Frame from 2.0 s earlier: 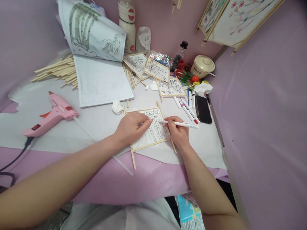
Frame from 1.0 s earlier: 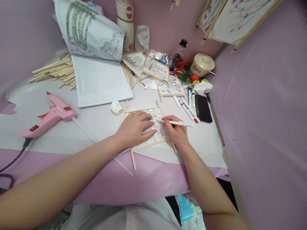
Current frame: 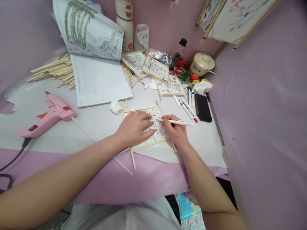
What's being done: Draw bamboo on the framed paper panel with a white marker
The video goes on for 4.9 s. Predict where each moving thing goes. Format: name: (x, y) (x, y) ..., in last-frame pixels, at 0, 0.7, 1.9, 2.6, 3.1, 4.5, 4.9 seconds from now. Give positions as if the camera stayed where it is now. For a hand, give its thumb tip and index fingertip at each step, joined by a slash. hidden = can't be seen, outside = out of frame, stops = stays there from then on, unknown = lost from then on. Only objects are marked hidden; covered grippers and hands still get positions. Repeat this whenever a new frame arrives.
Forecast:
white marker: (176, 122) (170, 126) (177, 122) (176, 123) (178, 124) (176, 124) (180, 125)
wood-framed paper panel with bamboo drawing: (148, 127) (148, 129) (162, 135) stops
left hand: (155, 130)/(154, 126) (151, 124)/(150, 125) (156, 141)/(157, 128) (156, 142)/(156, 128) (156, 142)/(156, 128) (156, 141)/(156, 127) (154, 140)/(156, 129)
right hand: (165, 120)/(161, 120) (166, 126)/(165, 121) (163, 123)/(165, 124) (163, 122)/(164, 124) (164, 123)/(164, 125) (163, 124)/(163, 126) (174, 116)/(171, 109)

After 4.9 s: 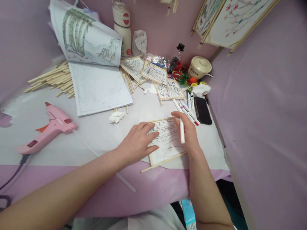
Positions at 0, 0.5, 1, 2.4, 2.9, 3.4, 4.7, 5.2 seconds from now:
white marker: (182, 130) (181, 132) (194, 130) (179, 132) (179, 132) (180, 132) (192, 121) (181, 126)
wood-framed paper panel with bamboo drawing: (165, 141) (159, 134) (149, 139) (147, 137) (147, 137) (147, 136) (154, 139) (155, 139)
left hand: (156, 146)/(158, 135) (151, 131)/(152, 128) (155, 143)/(156, 132) (154, 142)/(155, 128) (154, 142)/(155, 128) (154, 142)/(155, 128) (156, 146)/(158, 131) (157, 148)/(159, 131)
right hand: (176, 121)/(172, 114) (180, 128)/(179, 124) (182, 122)/(175, 122) (167, 131)/(168, 134) (166, 131)/(168, 134) (168, 131)/(170, 134) (180, 114)/(172, 115) (167, 125)/(166, 127)

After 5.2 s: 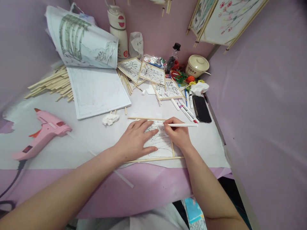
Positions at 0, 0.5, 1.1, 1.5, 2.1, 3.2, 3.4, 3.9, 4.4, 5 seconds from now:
white marker: (179, 125) (178, 126) (178, 127) (178, 127) (178, 127) (179, 127) (187, 127) (178, 128) (175, 129) (175, 129)

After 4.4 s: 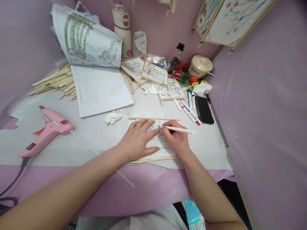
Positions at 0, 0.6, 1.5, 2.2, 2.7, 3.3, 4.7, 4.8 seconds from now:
white marker: (177, 130) (178, 129) (181, 129) (188, 138) (185, 139) (180, 127) (180, 131) (181, 133)
wood-framed paper panel with bamboo drawing: (156, 139) (156, 139) (155, 138) (154, 129) (150, 130) stops
left hand: (158, 147)/(160, 131) (158, 147)/(160, 131) (158, 147)/(159, 132) (152, 130)/(150, 130) (153, 136)/(154, 126) (154, 141)/(152, 122) (155, 143)/(155, 124) (155, 143)/(155, 124)
right hand: (165, 127)/(163, 129) (166, 127)/(165, 130) (175, 121)/(172, 118) (180, 137)/(182, 134) (176, 133)/(177, 135) (167, 128)/(166, 129) (168, 129)/(164, 128) (167, 130)/(163, 128)

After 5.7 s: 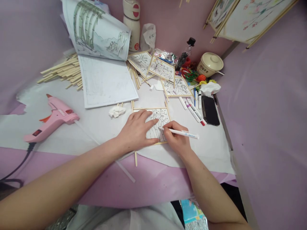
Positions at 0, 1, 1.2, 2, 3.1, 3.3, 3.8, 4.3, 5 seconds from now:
white marker: (180, 132) (181, 132) (180, 131) (180, 131) (176, 126) (175, 126) (187, 128) (193, 125) (182, 130)
left hand: (157, 140)/(158, 120) (158, 140)/(159, 120) (158, 140)/(159, 121) (158, 139)/(159, 121) (146, 130)/(158, 117) (144, 126)/(157, 115) (145, 126)/(156, 115) (151, 129)/(156, 115) (157, 138)/(158, 117)
right hand: (166, 129)/(164, 131) (168, 129)/(166, 131) (167, 129)/(166, 131) (167, 128)/(165, 131) (173, 123)/(169, 117) (173, 124)/(169, 116) (182, 117)/(178, 112) (177, 124)/(173, 123) (167, 131)/(171, 134)

